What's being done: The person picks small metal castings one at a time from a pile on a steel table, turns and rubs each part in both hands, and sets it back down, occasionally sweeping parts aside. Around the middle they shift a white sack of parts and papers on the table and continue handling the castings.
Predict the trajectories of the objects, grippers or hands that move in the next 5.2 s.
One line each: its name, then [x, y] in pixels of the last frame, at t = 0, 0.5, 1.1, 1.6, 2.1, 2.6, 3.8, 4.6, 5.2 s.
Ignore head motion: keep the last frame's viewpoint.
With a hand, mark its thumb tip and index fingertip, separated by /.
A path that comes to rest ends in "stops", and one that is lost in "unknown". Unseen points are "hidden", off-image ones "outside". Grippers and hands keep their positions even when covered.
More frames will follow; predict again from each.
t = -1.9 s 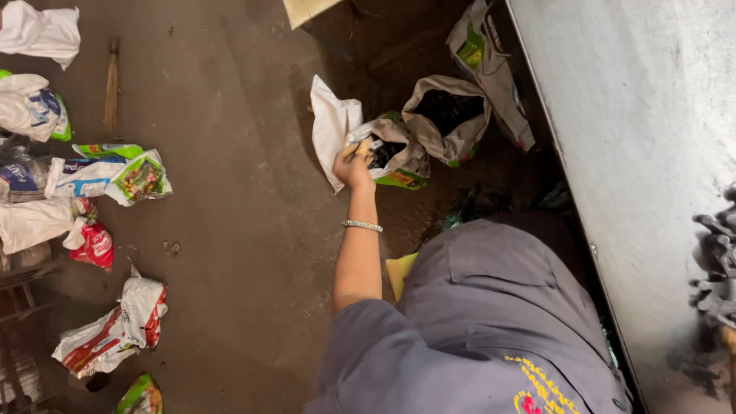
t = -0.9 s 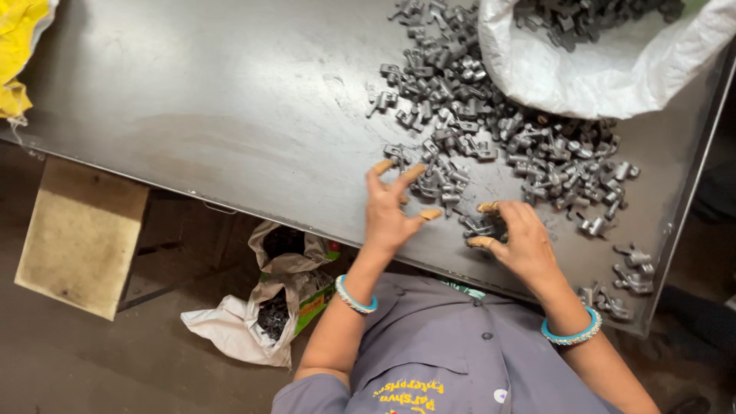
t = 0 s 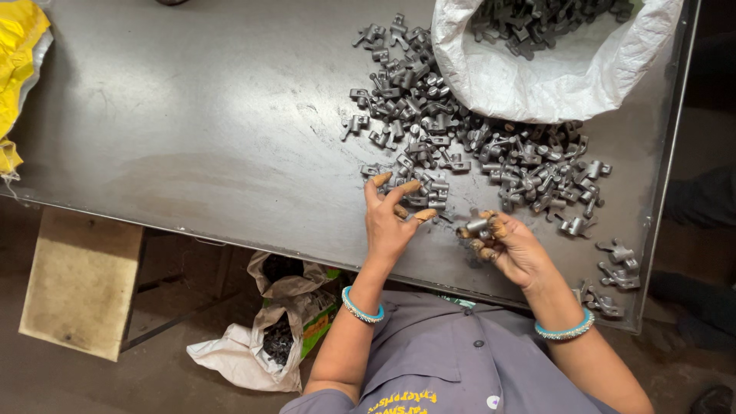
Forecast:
small grey metal casting: [477, 228] [487, 153] hidden hidden hidden hidden hidden hidden hidden
small grey metal casting: hidden hidden [475, 193] [425, 225] [226, 277] hidden hidden hidden hidden
small grey metal casting: hidden hidden hidden hidden [472, 157] [454, 204] hidden hidden hidden
left hand: [431, 212]/[416, 184] [418, 210]/[408, 186] [419, 209]/[412, 188] [415, 216]/[418, 211] [210, 279]/[206, 278] [265, 226]/[237, 226] [402, 218]/[375, 172] [446, 239]/[447, 220] [411, 219]/[408, 202]
right hand: [494, 221]/[480, 216] [502, 149]/[499, 136] [486, 205]/[491, 182] [446, 212]/[452, 198] [466, 179]/[466, 164] [456, 213]/[477, 193] [466, 216]/[465, 201] [480, 236]/[472, 223] [448, 241]/[453, 208]

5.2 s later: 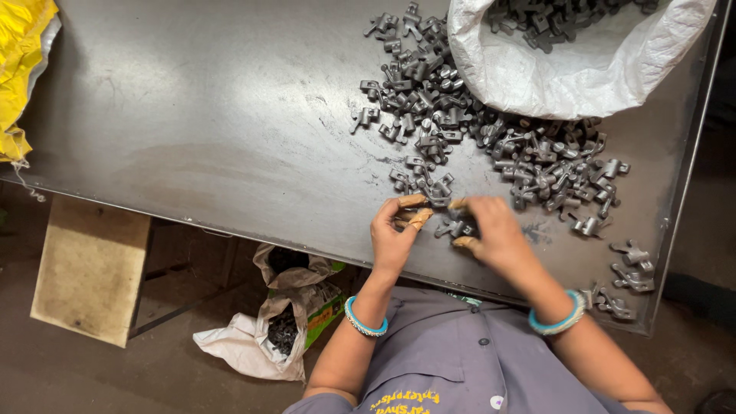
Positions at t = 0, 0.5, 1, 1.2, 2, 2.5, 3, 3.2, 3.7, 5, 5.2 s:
small grey metal casting: [457, 227] [470, 220] [485, 227] hidden hidden hidden hidden hidden hidden hidden hidden
small grey metal casting: hidden hidden hidden hidden [488, 225] [498, 199] hidden hidden hidden hidden hidden
small grey metal casting: hidden hidden hidden hidden hidden [459, 215] [466, 217] [479, 222] [481, 225] hidden hidden
small grey metal casting: hidden hidden hidden hidden hidden hidden hidden hidden hidden [486, 223] [472, 237]
left hand: [422, 217]/[420, 199] [454, 231]/[455, 209] [447, 227]/[445, 212] [434, 222]/[424, 197] [450, 227]/[445, 207] [444, 217]/[429, 192] [422, 208]/[405, 170] [434, 216]/[427, 180] [458, 222]/[463, 206] [453, 228]/[460, 199] [457, 228]/[461, 216]
right hand: [459, 239]/[465, 206] [486, 224]/[483, 214] [482, 212]/[482, 200] [493, 168]/[509, 130] [501, 228]/[499, 213] [511, 208]/[510, 182] [462, 228]/[476, 207] [490, 233]/[501, 213] [511, 218]/[488, 219] [498, 232]/[499, 218] [484, 238]/[479, 225]

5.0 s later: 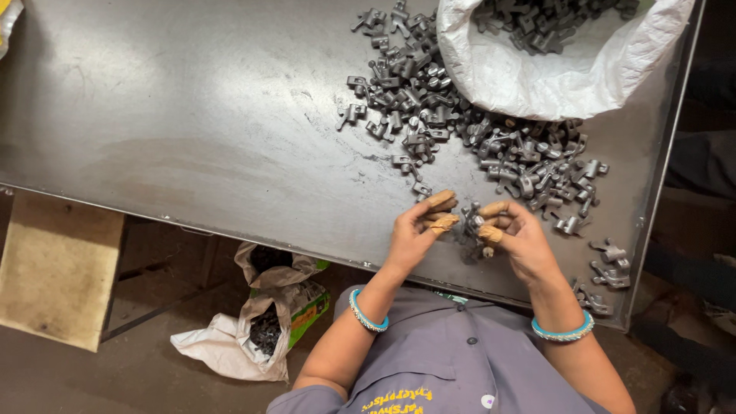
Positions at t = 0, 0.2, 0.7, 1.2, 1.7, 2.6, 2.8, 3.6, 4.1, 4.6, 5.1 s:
small grey metal casting: [473, 221] [459, 235] [237, 245] hidden hidden hidden hidden hidden hidden hidden hidden
small grey metal casting: hidden hidden [440, 214] [447, 228] [468, 225] hidden hidden hidden hidden hidden hidden
small grey metal casting: hidden hidden hidden hidden hidden [439, 206] [460, 222] hidden hidden hidden hidden
small grey metal casting: hidden hidden hidden hidden hidden hidden hidden [445, 212] [448, 213] [459, 224] [464, 225]
left hand: [440, 226]/[448, 196] [444, 226]/[449, 213] [222, 244]/[217, 246] [226, 253]/[215, 255] [380, 194]/[364, 180] [399, 195]/[415, 159] [424, 219]/[436, 186] [428, 217]/[427, 210] [418, 213]/[415, 199] [426, 203]/[448, 214] [426, 201]/[446, 212]
right hand: [484, 230]/[485, 215] [470, 236]/[466, 223] [452, 229]/[444, 210] [442, 235]/[444, 218] [487, 220]/[478, 218] [429, 218]/[434, 195] [464, 233]/[468, 202] [483, 215]/[488, 211] [442, 221]/[447, 201] [477, 222]/[483, 218] [485, 220]/[491, 219]

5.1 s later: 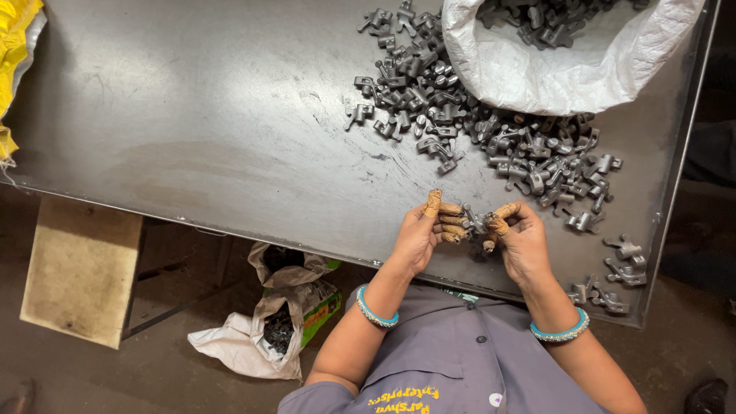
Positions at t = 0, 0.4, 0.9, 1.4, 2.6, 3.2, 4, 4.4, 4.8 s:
small grey metal casting: [474, 222] [469, 225] [510, 164] hidden hidden hidden hidden hidden hidden
small grey metal casting: hidden hidden hidden hidden [509, 66] [564, 73] hidden hidden hidden
small grey metal casting: hidden hidden hidden hidden hidden hidden hidden [490, 226] [476, 219]
left hand: [435, 199]/[455, 209] [451, 216]/[449, 213] [444, 197]/[443, 183] [399, 106]/[354, 46] [415, 146]/[405, 91] [438, 197]/[416, 131] [426, 215]/[392, 152] [452, 226]/[437, 185] [460, 230]/[461, 213]
right hand: [495, 217]/[501, 216] [492, 211]/[488, 212] [503, 156]/[514, 151] outside [518, 72]/[520, 55] [540, 82]/[544, 63] [480, 240]/[472, 223] [507, 234]/[516, 220] [502, 224]/[494, 214]

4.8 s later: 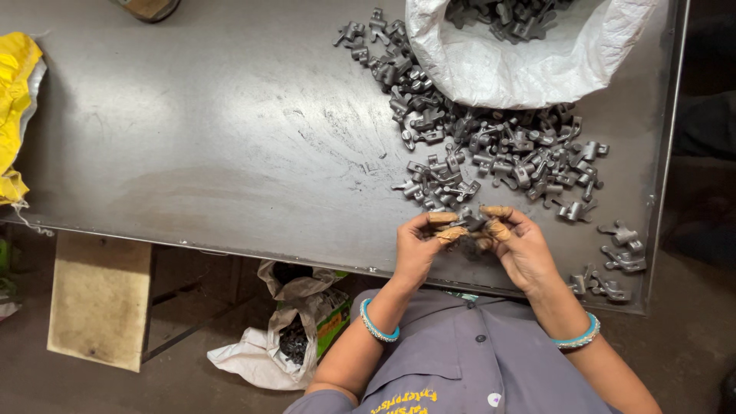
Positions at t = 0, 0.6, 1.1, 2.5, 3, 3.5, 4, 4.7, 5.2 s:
small grey metal casting: hidden [469, 197] [482, 211] hidden hidden hidden hidden hidden hidden
small grey metal casting: hidden hidden hidden [465, 229] [249, 254] hidden hidden hidden hidden
small grey metal casting: hidden hidden hidden hidden hidden hidden [444, 238] [467, 221] [449, 237]
left hand: [454, 234]/[454, 217] [447, 164]/[446, 132] [422, 208]/[418, 183] [450, 229]/[442, 222] [239, 260]/[237, 269] [240, 277]/[238, 281] [315, 200]/[299, 195] [442, 234]/[449, 215] [442, 234]/[442, 217]
right hand: [496, 224]/[488, 214] [475, 207]/[468, 179] [501, 215]/[492, 203] [465, 236]/[478, 214] [440, 239]/[426, 219] [438, 253]/[423, 219] [445, 245]/[440, 222] [484, 224]/[474, 215] [461, 244]/[464, 214]

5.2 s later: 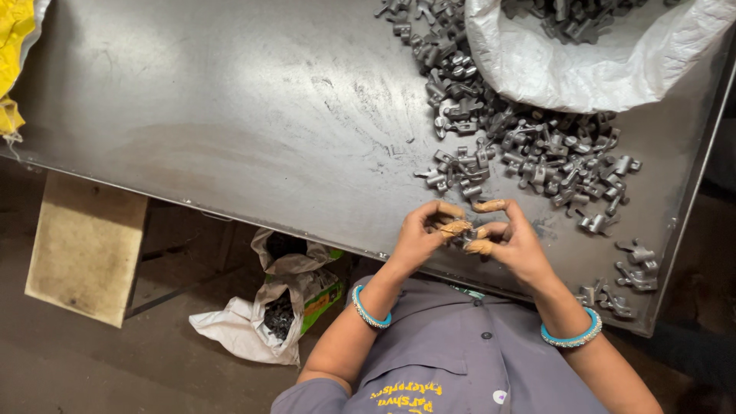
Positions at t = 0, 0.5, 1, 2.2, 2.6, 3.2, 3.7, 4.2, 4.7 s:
small grey metal casting: [463, 233] [255, 234] hidden hidden hidden hidden hidden hidden hidden
small grey metal casting: hidden [478, 202] [462, 216] [504, 200] [562, 94] hidden hidden hidden hidden
small grey metal casting: hidden hidden hidden hidden hidden [500, 189] [491, 206] hidden hidden
left hand: [457, 229]/[459, 212] [240, 241]/[239, 243] [218, 341]/[227, 345] [482, 205]/[479, 195] [460, 182]/[457, 136] [449, 208]/[470, 153] [458, 225]/[466, 169] [456, 219]/[459, 171] [488, 213]/[490, 188]
right hand: [475, 242]/[481, 212] [476, 207]/[475, 198] [463, 219]/[460, 213] [525, 199]/[514, 193] [557, 136]/[570, 111] [517, 190]/[514, 179] [510, 206]/[511, 197] [497, 205]/[504, 186] [533, 207]/[535, 191]

